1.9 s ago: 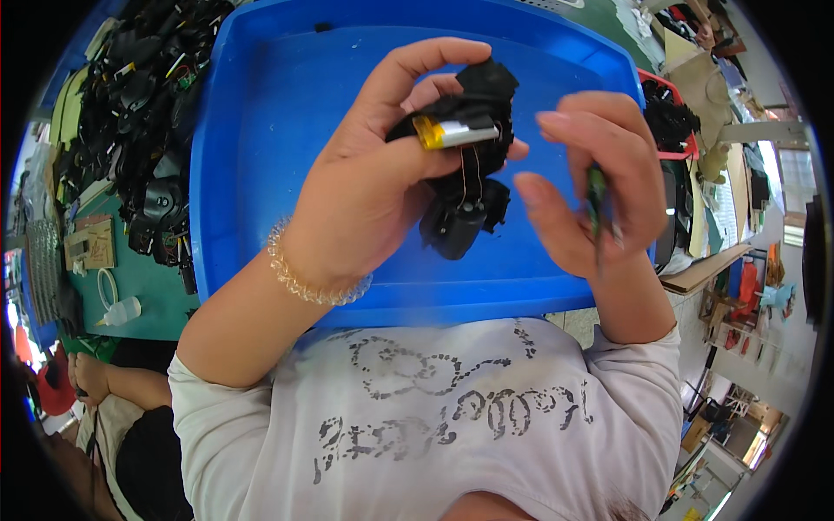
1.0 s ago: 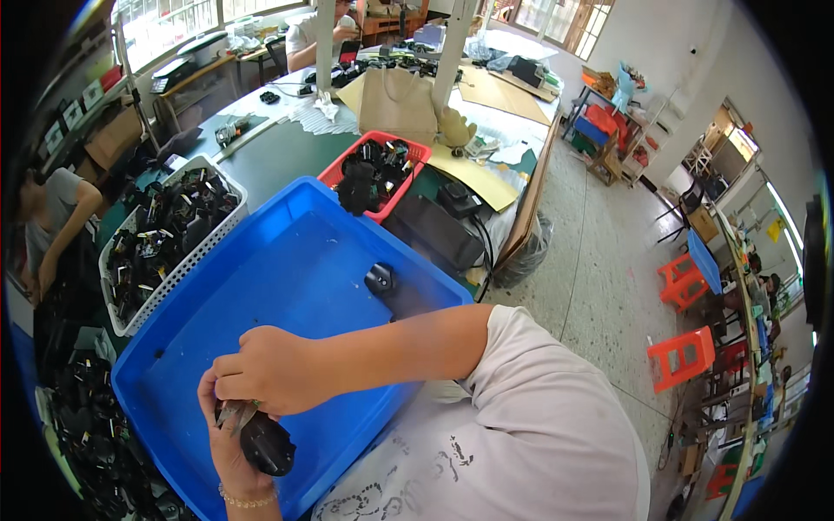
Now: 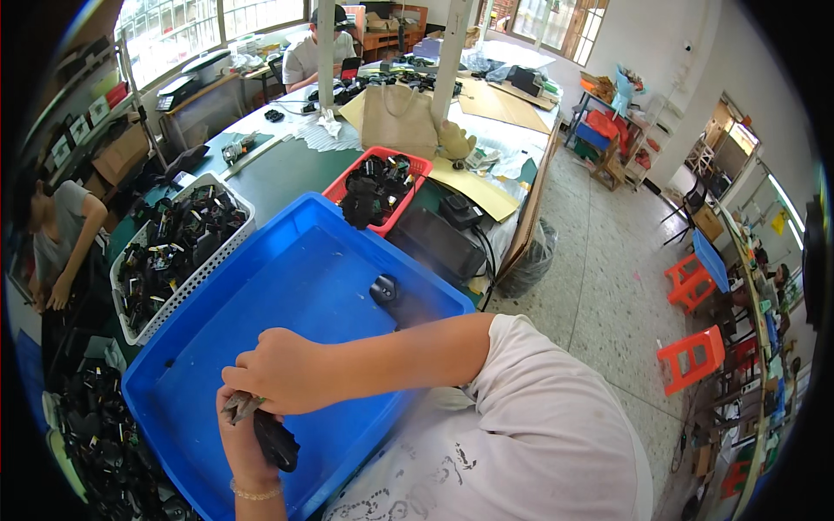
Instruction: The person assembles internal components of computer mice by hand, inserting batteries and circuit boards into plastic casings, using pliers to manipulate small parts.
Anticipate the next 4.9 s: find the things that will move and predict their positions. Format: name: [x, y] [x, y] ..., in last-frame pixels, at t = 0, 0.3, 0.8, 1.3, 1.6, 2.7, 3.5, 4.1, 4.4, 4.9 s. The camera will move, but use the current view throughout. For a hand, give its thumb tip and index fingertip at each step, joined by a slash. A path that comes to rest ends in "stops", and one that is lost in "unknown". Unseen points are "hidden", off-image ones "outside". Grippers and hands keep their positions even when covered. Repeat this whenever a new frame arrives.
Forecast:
black mouse assembly with wired battery: [272, 436] [275, 440] [269, 435] [276, 431] [281, 434] [269, 423] [265, 412] [244, 420] stops
green-handled snips: [242, 406] [244, 409] [255, 368] [251, 372] [262, 392] [284, 369] [262, 351] [267, 346] [260, 353] [266, 363]
left hand: [237, 389]/[242, 386] [246, 390]/[253, 385] [235, 395]/[253, 384] [239, 396]/[255, 384] [246, 393]/[269, 386] [268, 399]/[272, 381] [282, 402]/[276, 394] [237, 393]/[236, 382] [253, 398]/[243, 374] [267, 403]/[256, 394]
right hand: [268, 406]/[247, 384] [265, 405]/[245, 386] [257, 388]/[261, 382] [259, 386]/[253, 377] [272, 393]/[251, 382] [272, 385]/[263, 377] [250, 364]/[254, 371] [251, 365]/[258, 341] [259, 374]/[272, 346] [264, 385]/[275, 357]

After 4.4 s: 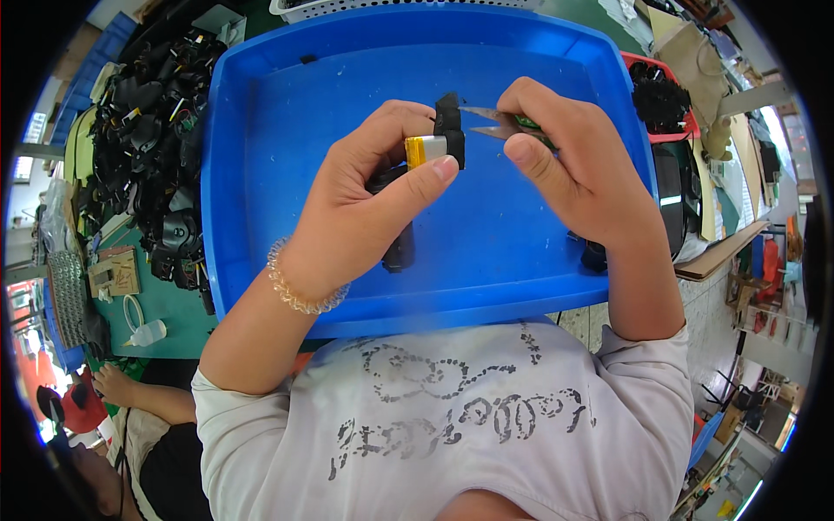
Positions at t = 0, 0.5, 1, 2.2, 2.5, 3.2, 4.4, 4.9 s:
black mouse assembly with wired battery: [404, 189] [410, 180] [417, 181] [412, 200] [429, 207] [438, 196] [415, 203] [415, 212]
green-handled snips: [511, 125] [505, 143] [497, 147] hidden hidden hidden [490, 166] [499, 145]
left hand: [447, 167]/[449, 126] [459, 189]/[451, 165] [461, 191]/[458, 168] [434, 128]/[443, 134] [459, 129]/[465, 137] [468, 132]/[470, 141] [383, 99]/[454, 127] [390, 108]/[454, 129]
right hand: [496, 149]/[521, 131] [485, 167]/[513, 144] [475, 172]/[507, 153] [520, 124]/[466, 95] [523, 126]/[476, 97] [524, 132]/[535, 79] [456, 172]/[450, 148] [459, 156]/[461, 148]

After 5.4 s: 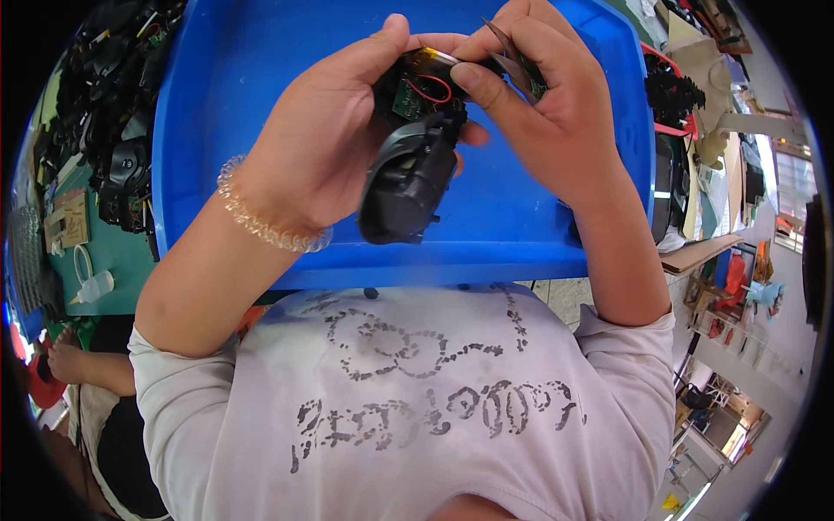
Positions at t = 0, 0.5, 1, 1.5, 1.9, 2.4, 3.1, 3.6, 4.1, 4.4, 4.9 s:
black mouse assembly with wired battery: [417, 141] [417, 138] [416, 147] [404, 122] [406, 99] hidden hidden hidden hidden hidden hidden
green-handled snips: [519, 65] [486, 81] [487, 101] [488, 99] [447, 60] hidden [601, 81] [619, 127] [517, 189] [516, 182] [515, 119]
black mouse assembly with wired battery: hidden hidden hidden [662, 170] [662, 170] [662, 170] [662, 170] [664, 179] [411, 33] [328, 25] [335, 72]
wad of black tape scraps: hidden hidden hidden hidden hidden outside [390, 19] [400, 23] [471, 39] [402, 1] outside
left hand: [395, 16]/[477, 57] [400, 22]/[470, 59] [402, 27]/[477, 73] [396, 10]/[467, 41] [387, 1]/[438, 34] outside [337, 9]/[383, 7] [342, 15]/[397, 16] outside/[459, 33] outside [317, 0]/outside
right hand: [459, 68]/[478, 53] [486, 90]/[485, 69] [472, 96]/[470, 79] [461, 104]/[447, 43] [440, 68]/[423, 36] unknown

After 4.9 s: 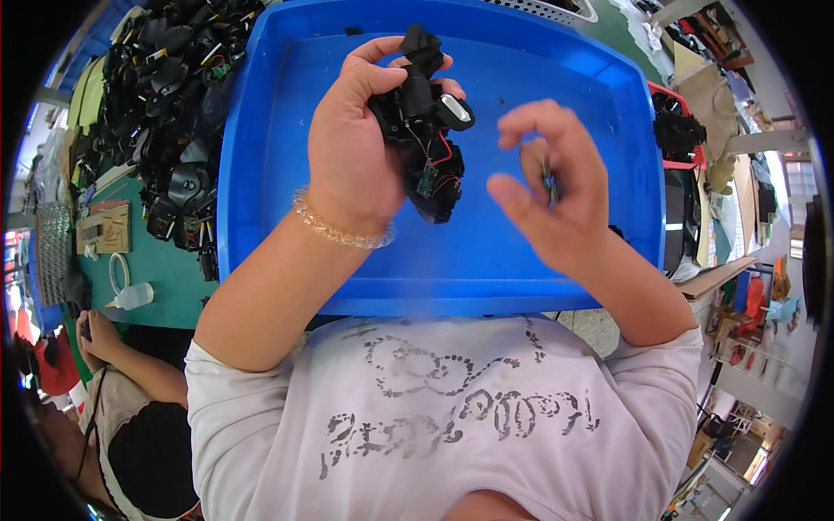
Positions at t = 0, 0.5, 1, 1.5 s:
green-handled snips: [549, 180] [545, 151] [541, 151] [520, 162]
black mouse assembly with wired battery: [422, 141] [447, 144] [430, 133] [417, 133]
wad of black tape scraps: [422, 48] [451, 55] [420, 39] [422, 28]
left hand: [395, 69]/[415, 43] [411, 80]/[441, 48] [377, 61]/[406, 40] [390, 105]/[392, 0]
right hand: [488, 194]/[496, 164] [490, 147]/[493, 115] [494, 156]/[503, 138] [455, 180]/[489, 155]

